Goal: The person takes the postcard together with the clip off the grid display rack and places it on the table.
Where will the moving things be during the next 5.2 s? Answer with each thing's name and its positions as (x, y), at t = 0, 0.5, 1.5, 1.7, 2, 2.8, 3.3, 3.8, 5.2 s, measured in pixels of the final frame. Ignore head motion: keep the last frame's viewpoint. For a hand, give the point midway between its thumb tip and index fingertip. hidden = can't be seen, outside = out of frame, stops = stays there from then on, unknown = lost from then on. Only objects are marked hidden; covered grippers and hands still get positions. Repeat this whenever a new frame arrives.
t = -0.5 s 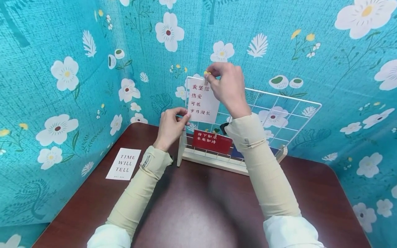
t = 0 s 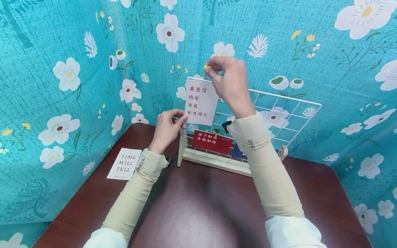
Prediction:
white postcard with Chinese text: (202, 102) (197, 108) (172, 130) (166, 134) (158, 141) (155, 158) (153, 160) (152, 161) (157, 164)
wooden clip with yellow heart: (207, 70) (220, 90) (259, 151) (262, 158) (270, 169) (297, 190) (298, 204) (296, 207) hidden
left hand: (191, 116) (185, 121) (161, 143) (155, 147) (148, 155) (143, 169) (141, 170) (140, 170) (165, 155)
right hand: (209, 67) (222, 88) (262, 150) (266, 158) (274, 169) (301, 190) (304, 204) (302, 209) (288, 183)

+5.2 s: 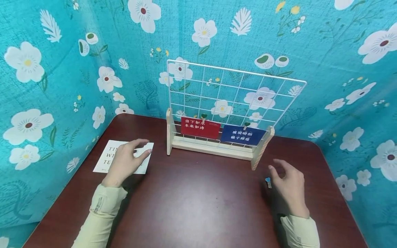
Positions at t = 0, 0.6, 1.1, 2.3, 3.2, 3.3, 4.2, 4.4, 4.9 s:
blue postcard: (243, 136) (243, 136) (243, 136) (243, 136) (239, 134) (239, 134) (233, 137) (230, 139) (211, 145)
wooden clip with green heart: (246, 127) (246, 127) (246, 127) (246, 127) (245, 126) (245, 126) (246, 128) (248, 130) (251, 136)
left hand: (152, 146) (184, 134) (210, 135) (229, 133) (227, 132) (227, 131) (221, 134) (217, 136) (196, 140)
right hand: (276, 164) (259, 144) (256, 132) (252, 122) (249, 123) (249, 123) (250, 125) (252, 128) (255, 134)

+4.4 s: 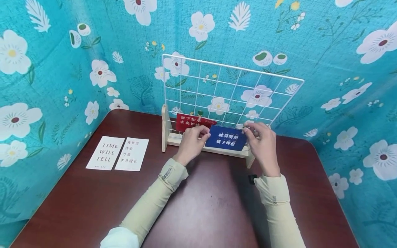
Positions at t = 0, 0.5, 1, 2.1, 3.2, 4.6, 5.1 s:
blue postcard: (226, 138) (208, 143) (182, 150) (100, 169) (97, 182) (92, 182) (92, 182)
wooden clip with green heart: (244, 128) (248, 134) (251, 143) (272, 167) (271, 179) stops
left hand: (214, 134) (192, 138) (166, 146) (80, 169) (79, 176) (143, 145) (165, 136)
right hand: (249, 126) (251, 133) (256, 141) (276, 166) (276, 177) (236, 154) (225, 145)

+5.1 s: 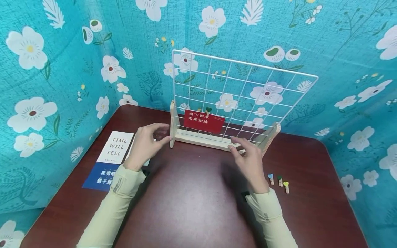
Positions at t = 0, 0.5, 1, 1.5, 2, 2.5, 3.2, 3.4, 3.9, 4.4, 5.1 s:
red postcard: (204, 122) (204, 122) (204, 122) (201, 121) (200, 122) (200, 122) (198, 128) (196, 132) (188, 142) (175, 154) (163, 167)
wooden clip with green heart: (208, 112) (208, 112) (208, 112) (208, 112) (208, 111) (208, 111) (209, 111) (212, 112) (219, 122) (237, 141) (249, 169)
left hand: (173, 132) (186, 126) (188, 121) (189, 119) (189, 120) (189, 119) (187, 127) (184, 129) (173, 141) (161, 152) (148, 165)
right hand: (234, 142) (224, 132) (217, 121) (213, 113) (211, 108) (210, 108) (212, 109) (215, 110) (222, 121) (239, 140) (254, 170)

